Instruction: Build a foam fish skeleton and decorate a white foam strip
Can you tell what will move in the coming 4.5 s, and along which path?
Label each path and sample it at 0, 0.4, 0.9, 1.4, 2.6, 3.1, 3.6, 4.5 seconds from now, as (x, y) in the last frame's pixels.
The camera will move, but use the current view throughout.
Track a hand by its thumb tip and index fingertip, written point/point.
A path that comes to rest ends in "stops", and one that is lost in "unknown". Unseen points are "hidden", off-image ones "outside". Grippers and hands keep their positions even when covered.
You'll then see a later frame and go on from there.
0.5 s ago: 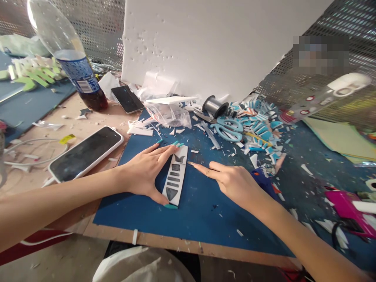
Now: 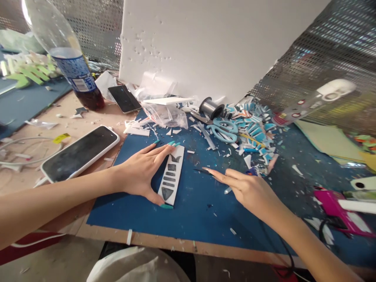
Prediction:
white foam strip with dark fish skeleton: (170, 177) (170, 170) stops
green utility knife: (204, 171) (189, 176) (178, 180) (176, 181) (178, 181) (180, 180) (184, 181) (212, 170)
left hand: (165, 202)/(175, 146) (168, 200)/(173, 141) (167, 196)/(173, 141) (169, 199)/(174, 142) (173, 198)/(175, 145) (173, 198)/(174, 145) unknown
right hand: (239, 179)/(208, 168) (224, 184)/(191, 174) (208, 186)/(176, 178) (208, 188)/(175, 180) (209, 183)/(178, 180) (213, 182)/(180, 179) (214, 182)/(183, 179) (241, 181)/(218, 165)

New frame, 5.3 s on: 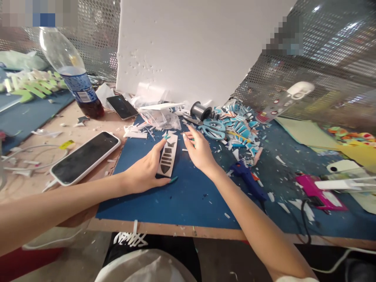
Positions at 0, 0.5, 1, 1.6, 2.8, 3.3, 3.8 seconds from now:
green utility knife: (187, 128) (193, 133) (197, 133) (198, 138) (200, 138) (199, 138) (203, 140)
black smartphone: (122, 107) (122, 107) (122, 107) (122, 107) (122, 107) (128, 111) (120, 99)
left hand: (170, 178)/(167, 139) (166, 176)/(168, 138) (163, 178)/(168, 140) (163, 179)/(167, 142) (163, 166)/(167, 136) (140, 108)/(121, 98) (126, 91)/(124, 89)
right hand: (186, 136)/(185, 123) (190, 134)/(185, 137) (194, 135)/(192, 143) (189, 140)/(193, 147) (190, 144)/(203, 150) (188, 146)/(201, 150) (191, 145)/(203, 149)

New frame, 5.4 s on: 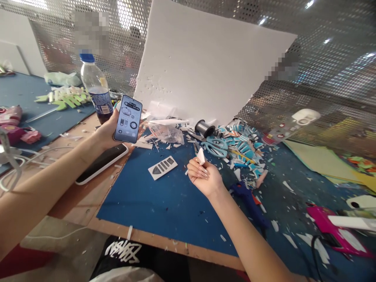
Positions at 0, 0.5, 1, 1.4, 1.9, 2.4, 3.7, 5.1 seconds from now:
small white foam piece with dark fish tail: (201, 157) (198, 157) (189, 159) (182, 161) (176, 166) (171, 162) (173, 164) (166, 162)
green utility knife: (197, 150) (200, 153) (199, 151) (198, 153) (199, 154) (197, 153) (195, 168) (180, 164)
black smartphone: (129, 119) (130, 122) (131, 125) stops
right hand: (194, 157)/(204, 164) (193, 156)/(202, 164) (196, 149)/(195, 160) (191, 153)/(186, 161) (185, 159)/(183, 172) (194, 163)/(198, 160) (177, 164)/(179, 155) (183, 164)/(179, 171)

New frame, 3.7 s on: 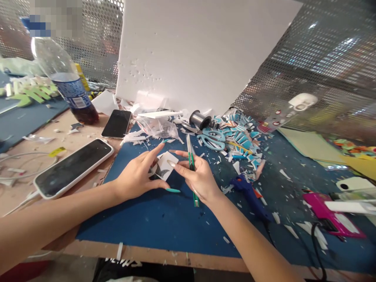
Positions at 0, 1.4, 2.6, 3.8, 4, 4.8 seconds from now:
small white foam piece with dark fish tail: (167, 165) (157, 164) (158, 174) (159, 175) (159, 175) (169, 162)
green utility knife: (192, 168) (175, 164) (173, 173) (171, 167) (171, 167) (178, 168)
left hand: (170, 187)/(166, 143) (167, 181)/(165, 145) (168, 190)/(170, 157) (172, 191)/(171, 158) (172, 192)/(172, 159) (169, 177)/(162, 159)
right hand: (171, 165)/(173, 152) (179, 164)/(174, 171) (176, 171)/(173, 181) (169, 174)/(165, 184) (167, 175)/(163, 183) (176, 165)/(172, 168)

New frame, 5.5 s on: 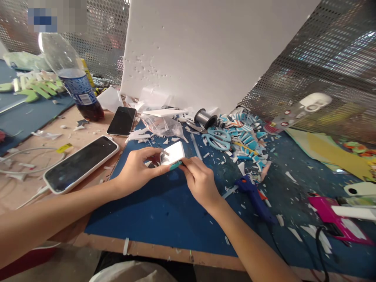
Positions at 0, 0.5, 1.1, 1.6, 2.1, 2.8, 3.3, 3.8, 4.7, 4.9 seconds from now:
small white foam piece with dark fish tail: (172, 154) (173, 157) (174, 177) (174, 168) (173, 165) (168, 162) (168, 166) (170, 164) (172, 160) (171, 159)
green utility knife: (182, 163) (183, 163) (182, 153) (208, 143) (201, 157) (197, 152) (184, 164) (187, 160) stops
left hand: (170, 164)/(165, 155) (173, 169)/(168, 165) (177, 183)/(176, 169) (178, 183)/(180, 162) (173, 176)/(183, 162) (172, 176)/(174, 148) (172, 179)/(175, 154) (172, 176)/(175, 148) (171, 171)/(177, 140) (170, 167)/(177, 141)
right hand: (182, 164)/(175, 160) (184, 162)/(175, 161) (188, 158)/(181, 154) (207, 146)/(198, 149) (189, 158)/(182, 162) (197, 156)/(190, 159) (186, 162)/(185, 177) (189, 159)/(187, 174) stops

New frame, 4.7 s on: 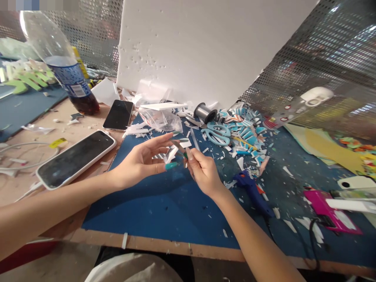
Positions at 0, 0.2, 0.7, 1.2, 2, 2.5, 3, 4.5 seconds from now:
small white foam piece with dark fish tail: (170, 154) (170, 153) (170, 153) (171, 155) (172, 161) (172, 162) (172, 160) (171, 159)
green utility knife: (185, 154) (184, 154) (186, 155) (185, 155) (184, 158) (183, 159) (184, 157) (181, 164)
left hand: (170, 165)/(176, 134) (169, 162)/(176, 135) (170, 161)/(176, 138) (167, 163)/(175, 133) (169, 171)/(178, 140) (169, 173)/(180, 144) (172, 175)/(180, 139) (172, 168)/(176, 154)
right hand: (187, 154)/(189, 167) (187, 155)/(188, 167) (189, 155)/(188, 166) (189, 156)/(186, 166) (188, 159)/(186, 170) (186, 160)/(182, 169) (187, 159)/(184, 167) (185, 164)/(178, 171)

